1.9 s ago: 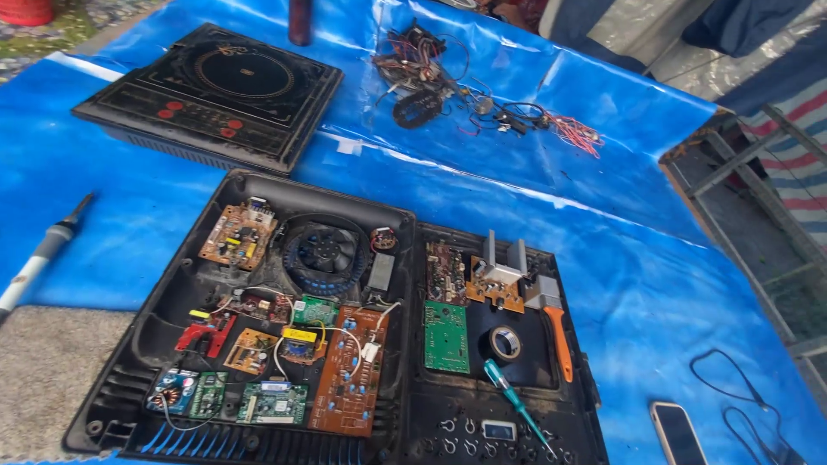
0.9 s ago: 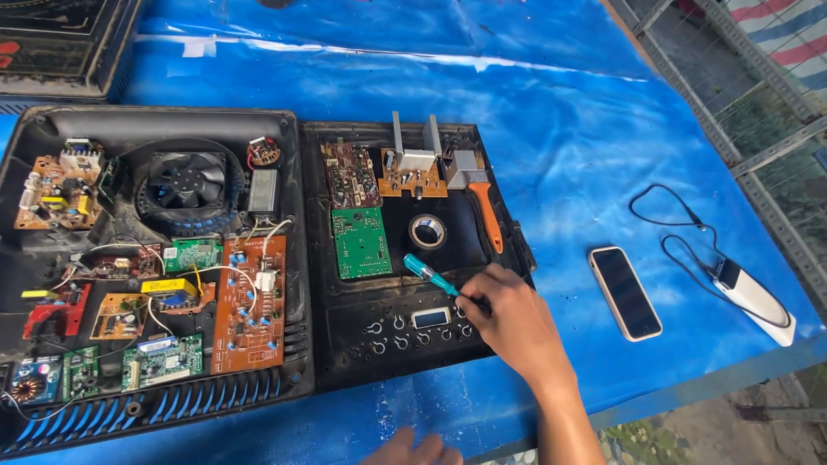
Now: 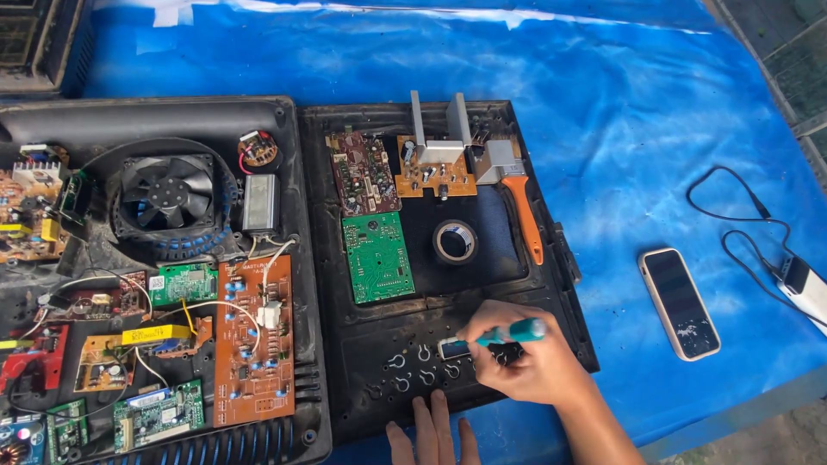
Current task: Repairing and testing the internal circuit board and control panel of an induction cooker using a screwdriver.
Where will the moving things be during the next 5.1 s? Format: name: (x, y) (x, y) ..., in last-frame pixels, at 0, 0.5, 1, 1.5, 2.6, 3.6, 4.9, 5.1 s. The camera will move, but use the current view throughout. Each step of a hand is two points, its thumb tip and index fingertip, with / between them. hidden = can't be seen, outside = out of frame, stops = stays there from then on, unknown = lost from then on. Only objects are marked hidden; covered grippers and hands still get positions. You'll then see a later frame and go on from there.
teal-handled screwdriver: (499, 336) (519, 343) (501, 327) (509, 324) (504, 330) (511, 342) (501, 336) (521, 347)
left hand: (468, 462)/(460, 429) (457, 455)/(464, 417) (452, 447)/(463, 413) (447, 453)/(463, 413) (444, 449)/(463, 412) (441, 452)/(463, 411) stops
right hand: (467, 340)/(469, 344) (478, 346)/(481, 348) (465, 342)/(469, 333) (478, 335)/(506, 297) (470, 342)/(472, 340) (473, 351)/(477, 353) (465, 351)/(469, 335) (476, 356)/(495, 339)

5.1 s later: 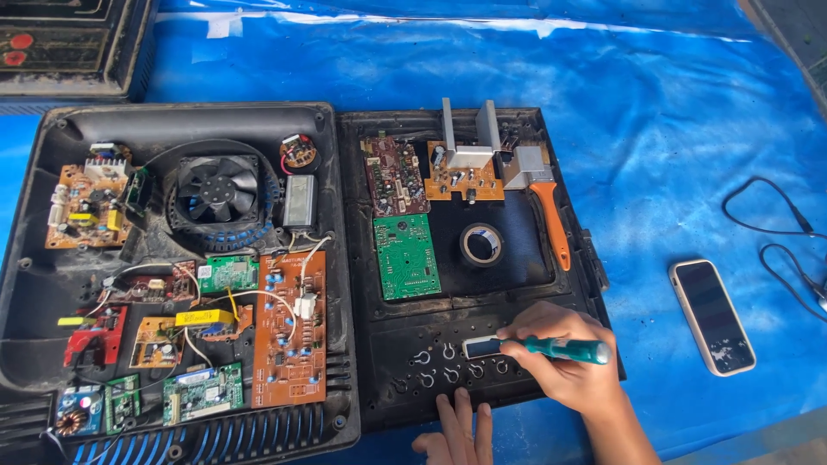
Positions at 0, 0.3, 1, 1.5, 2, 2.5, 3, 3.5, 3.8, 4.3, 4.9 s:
teal-handled screwdriver: (549, 347) (526, 340) (610, 309) (503, 265) (215, 268) (162, 292) (187, 267) (181, 292) (180, 306) (178, 321) (194, 319)
left hand: (460, 451)/(488, 413) (462, 455)/(487, 413) (467, 441)/(497, 406) (484, 423)/(504, 394) (246, 352)/(238, 309) (188, 333)/(190, 333) (190, 343)/(201, 343) (169, 354)/(196, 344) (172, 349)/(195, 349) (168, 344)/(186, 356) (188, 333)/(204, 326)
right hand: (504, 353)/(524, 337) (490, 355)/(500, 345) (567, 294)/(594, 279) (531, 254)/(499, 248) (210, 242)/(201, 193) (167, 261)/(140, 228) (188, 231)/(181, 202) (185, 280)/(185, 248) (176, 295)/(175, 261) (183, 320)/(166, 266) (175, 305)/(224, 298)

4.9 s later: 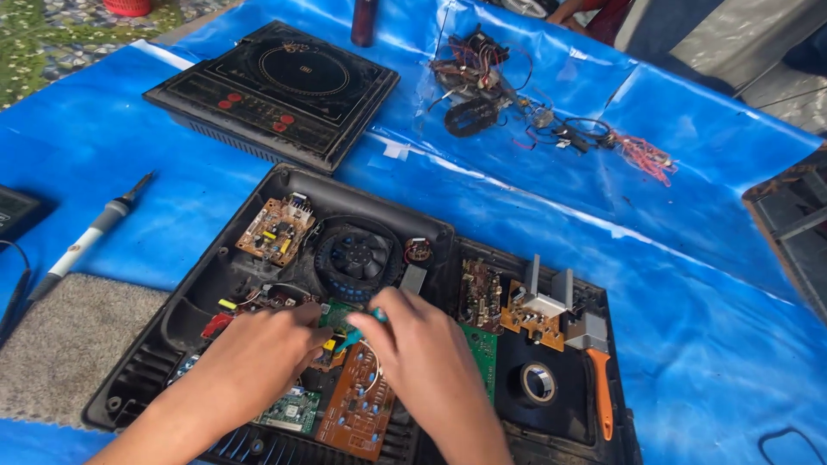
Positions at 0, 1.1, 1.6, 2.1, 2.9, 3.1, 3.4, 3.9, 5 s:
teal-handled screwdriver: (354, 336) (348, 338) (354, 344) (347, 347) (345, 345) (352, 346) (360, 339) (341, 353) (357, 340)
left hand: (303, 346)/(313, 347) (289, 349)/(298, 361) (288, 351)/(303, 360) (295, 347)/(302, 359) (289, 347)/(300, 363) (288, 350)/(301, 362) (293, 351)/(302, 360) (291, 352)/(293, 367) (293, 351)/(302, 356)
right hand: (350, 321)/(376, 330) (352, 312)/(382, 327) (355, 337)/(387, 342) (350, 355)/(358, 347) (343, 345)/(372, 348) (351, 365)/(365, 327) (364, 328)/(383, 310) (339, 348)/(384, 354) (363, 326)/(393, 337)

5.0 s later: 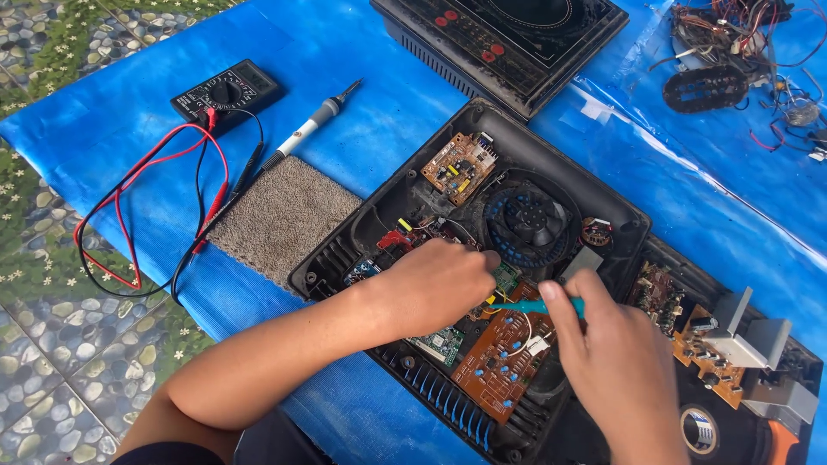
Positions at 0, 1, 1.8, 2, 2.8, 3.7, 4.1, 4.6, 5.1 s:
teal-handled screwdriver: (530, 306) (517, 317) (500, 334) (504, 336) (493, 339) (495, 335) (492, 321) (487, 332) (500, 340)
left hand: (455, 291)/(462, 298) (456, 288)/(456, 301) (455, 291)/(454, 303) (453, 291)/(453, 303) (466, 295)/(493, 284) (441, 329)/(441, 312) (439, 306)/(444, 309) (439, 302)/(442, 306) (436, 320)/(435, 317)
right hand: (544, 295)/(570, 317) (517, 331)/(521, 317) (492, 332)/(511, 340) (501, 334)/(518, 338) (486, 343)/(500, 340) (494, 337)/(500, 339) (492, 330)/(510, 299) (495, 354)/(490, 288) (489, 319)/(538, 351)

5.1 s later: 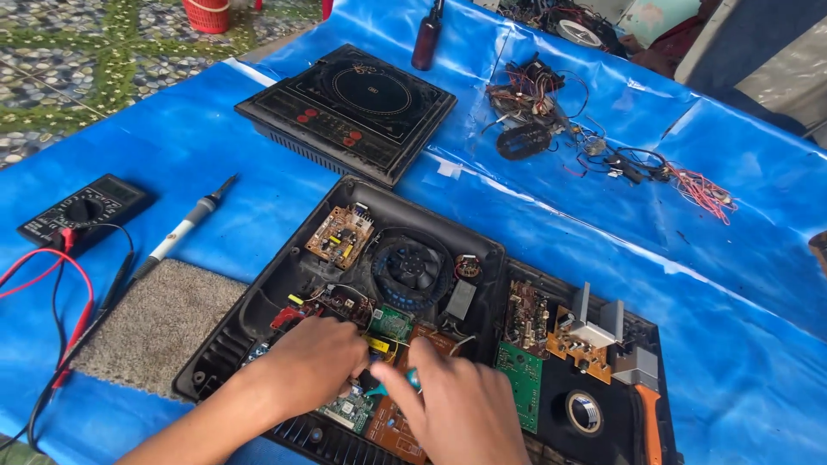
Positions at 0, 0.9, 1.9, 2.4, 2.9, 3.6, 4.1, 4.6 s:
teal-handled screwdriver: (390, 386) (400, 395) (392, 396) (389, 400) (388, 395) (398, 395) (399, 399) (451, 358)
left hand: (340, 386)/(338, 383) (346, 393)/(343, 379) (338, 366)/(354, 375) (339, 367)/(348, 373) (337, 369)/(351, 376) (336, 371)/(354, 373) (334, 374)/(354, 372) (335, 400)/(333, 380)
right hand: (377, 370)/(425, 387) (404, 409)/(408, 394) (398, 400)/(427, 397) (397, 407)/(402, 403) (384, 394)/(422, 396) (405, 402)/(405, 373) (405, 410)/(429, 402) (458, 375)/(476, 334)

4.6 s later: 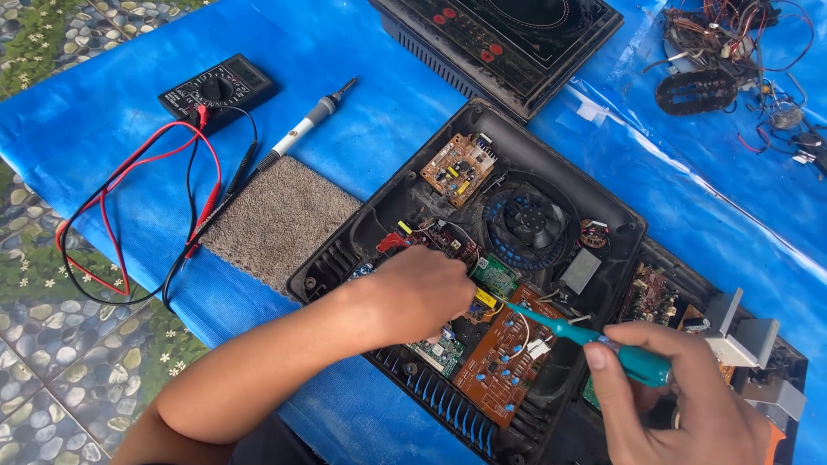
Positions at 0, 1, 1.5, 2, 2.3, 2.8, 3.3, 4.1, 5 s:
teal-handled screwdriver: (581, 337) (469, 308) (465, 309) (480, 300) (480, 301) (462, 309) (481, 298) (588, 333) (572, 388)
left hand: (431, 337)/(432, 317) (420, 258)/(432, 262) (419, 254)/(433, 257) (420, 256)/(434, 258) (420, 256)/(432, 260) (422, 261)/(437, 257) (422, 261)/(438, 256) (421, 257)/(422, 266) (483, 369)/(478, 358)
right hand: (588, 359)/(621, 320) (474, 332)/(482, 307) (467, 331)/(477, 309) (495, 307)/(494, 299) (496, 307)/(495, 302) (469, 329)/(476, 313) (493, 303)/(499, 295) (600, 340)/(605, 332) (566, 387)/(588, 387)

